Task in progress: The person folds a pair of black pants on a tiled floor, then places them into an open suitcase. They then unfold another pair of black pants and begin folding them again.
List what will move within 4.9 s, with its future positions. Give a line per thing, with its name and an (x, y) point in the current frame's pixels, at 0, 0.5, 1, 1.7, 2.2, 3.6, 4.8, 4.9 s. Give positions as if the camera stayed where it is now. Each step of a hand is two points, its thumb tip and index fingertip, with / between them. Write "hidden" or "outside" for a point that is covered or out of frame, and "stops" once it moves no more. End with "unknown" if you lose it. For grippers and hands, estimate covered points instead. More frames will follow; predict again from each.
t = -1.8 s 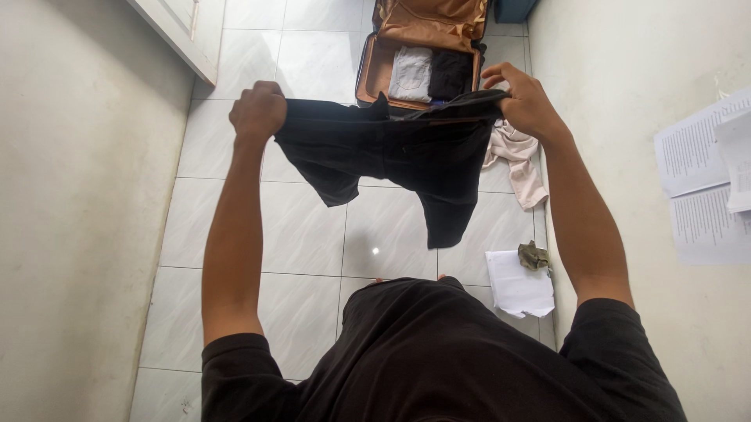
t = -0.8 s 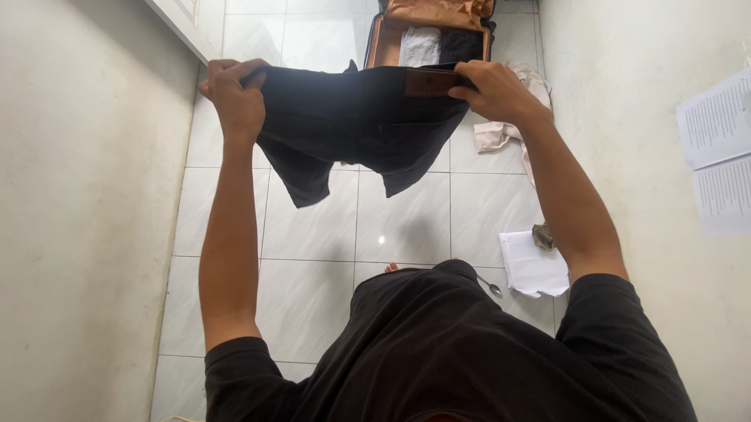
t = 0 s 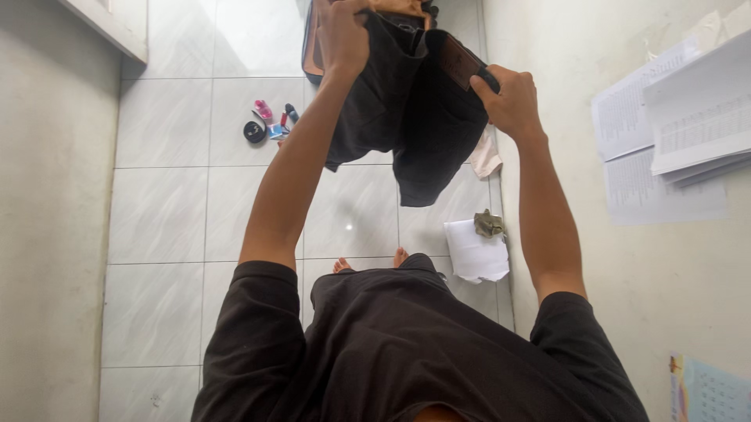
black pants: (401, 100) (406, 110) (309, 179) (328, 180) (335, 182) (349, 170) stops
left hand: (358, 19)/(367, 8) (359, 80)/(369, 73) (259, 156)/(260, 149) (284, 193)/(283, 185) (283, 207)/(278, 193) (350, 243)/(356, 239) (365, 228)/(361, 225) (363, 217)/(360, 216)
right hand: (473, 78)/(478, 87) (412, 154)/(417, 148) (294, 218)/(295, 216) (277, 236)/(272, 234) (363, 207)/(366, 205) (487, 198)/(494, 197) (492, 192)/(501, 189) (488, 192)/(498, 187)

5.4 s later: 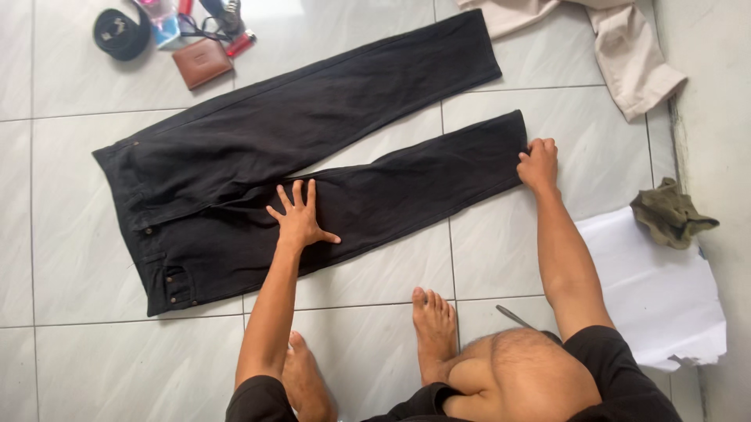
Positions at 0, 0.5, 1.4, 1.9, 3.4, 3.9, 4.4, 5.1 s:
black pants: (299, 158) (297, 154) (308, 141) (305, 149) (260, 175) stops
left hand: (341, 241)/(311, 179) (423, 185)/(421, 148) (447, 211)/(458, 194) (459, 213)/(462, 206) (258, 245)/(258, 206) (283, 242)/(272, 215) (278, 244)/(263, 219) (272, 235)/(245, 213)
right hand: (523, 152)/(531, 145) (520, 111)/(529, 118) (532, 158)/(546, 159) (535, 180)/(545, 161) (439, 198)/(434, 179) (265, 241)/(261, 208) (419, 187)/(441, 166) (393, 190)/(412, 166)

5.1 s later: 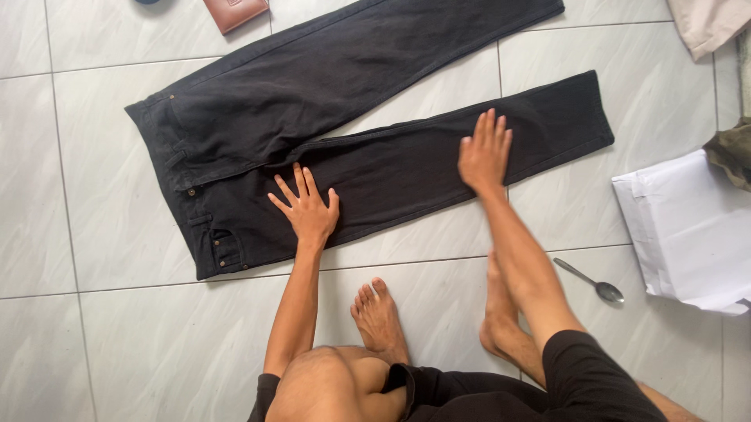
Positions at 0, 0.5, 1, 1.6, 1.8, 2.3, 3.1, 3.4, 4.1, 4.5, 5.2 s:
black pants: (340, 117) (340, 117) (340, 117) (340, 117) (340, 117) (340, 117) (369, 112) (369, 105) (336, 155) stops
left hand: (332, 192)/(305, 170) (361, 185)/(343, 154) (397, 197)/(394, 170) (404, 194)/(398, 164) (398, 192)/(388, 164) (400, 188)/(386, 158) (473, 199)/(475, 188) (469, 203)/(478, 196) (463, 192)/(452, 155) (452, 184)/(443, 153) (405, 188)/(395, 161)
right hand: (459, 142)/(479, 115) (453, 154)/(464, 121) (419, 188)/(417, 157) (428, 195)/(426, 161) (512, 143)/(525, 113) (536, 133)/(550, 104) (579, 133)/(592, 139) (578, 144)/(593, 139) (501, 138)/(516, 108) (567, 125)/(596, 105) (403, 194)/(397, 163)

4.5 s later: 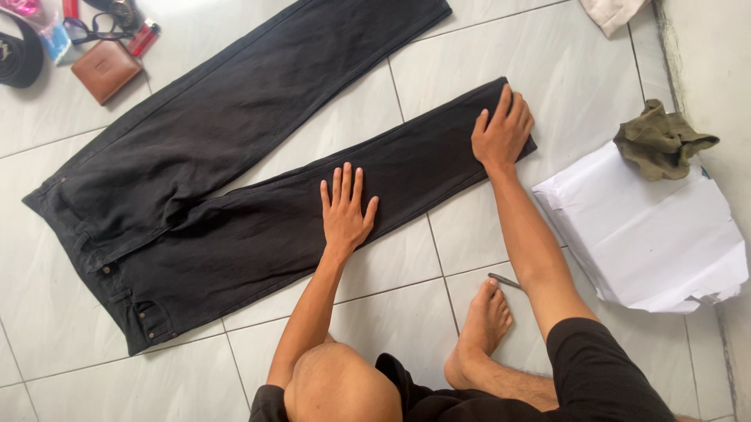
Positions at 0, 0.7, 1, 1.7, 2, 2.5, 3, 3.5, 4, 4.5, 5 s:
left hand: (374, 199)/(358, 171) (331, 211)/(315, 187) (312, 225)/(297, 202) (262, 260)/(241, 241) (198, 289)/(171, 276) (227, 281)/(209, 260) (262, 262)/(246, 243) (226, 274)/(197, 264) (229, 281)/(202, 268) (274, 252)/(250, 233) (208, 271)/(197, 243)
right hand: (483, 112)/(507, 86) (328, 219)/(315, 189) (392, 159)/(395, 126) (274, 260)/(262, 233) (348, 213)/(355, 180) (266, 275)/(253, 249) (273, 253)/(270, 224) (335, 207)/(348, 178) (362, 193)/(363, 162) (388, 187)/(386, 154) (463, 181)/(452, 161)

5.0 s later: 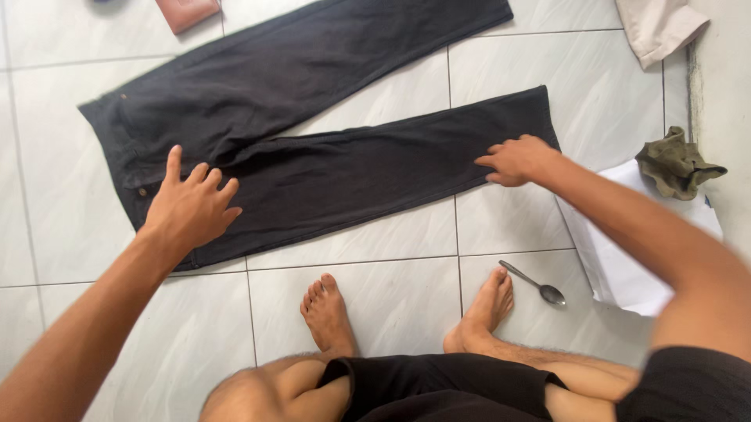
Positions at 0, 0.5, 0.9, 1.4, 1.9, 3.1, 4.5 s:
black pants: (293, 117) (293, 117) (293, 117) (293, 117) (300, 111) (322, 114) (337, 135)
left hand: (235, 213)/(228, 183) (428, 181)/(425, 150) (424, 152)/(414, 122) (423, 155)/(412, 125) (419, 161)/(410, 130) (300, 138)/(345, 148) (343, 192)/(343, 195)
right hand: (491, 178)/(481, 158) (460, 162)/(454, 130) (445, 149)/(441, 118) (516, 99)/(537, 73) (538, 133)/(568, 126) (330, 180)/(314, 169) (489, 117)/(502, 97)

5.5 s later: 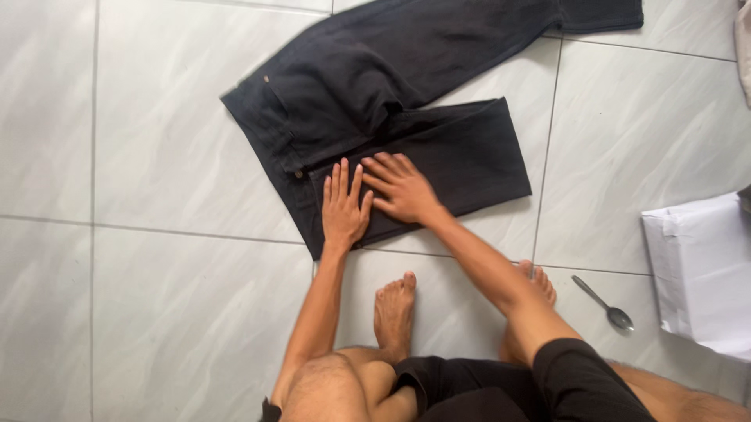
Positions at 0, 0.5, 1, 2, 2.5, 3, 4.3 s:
right hand: (374, 193)/(367, 164) (445, 141)/(454, 114) (498, 109)/(513, 83) (384, 193)/(376, 162) (375, 196)/(371, 162) (453, 114)/(473, 87) (425, 125)/(429, 123)

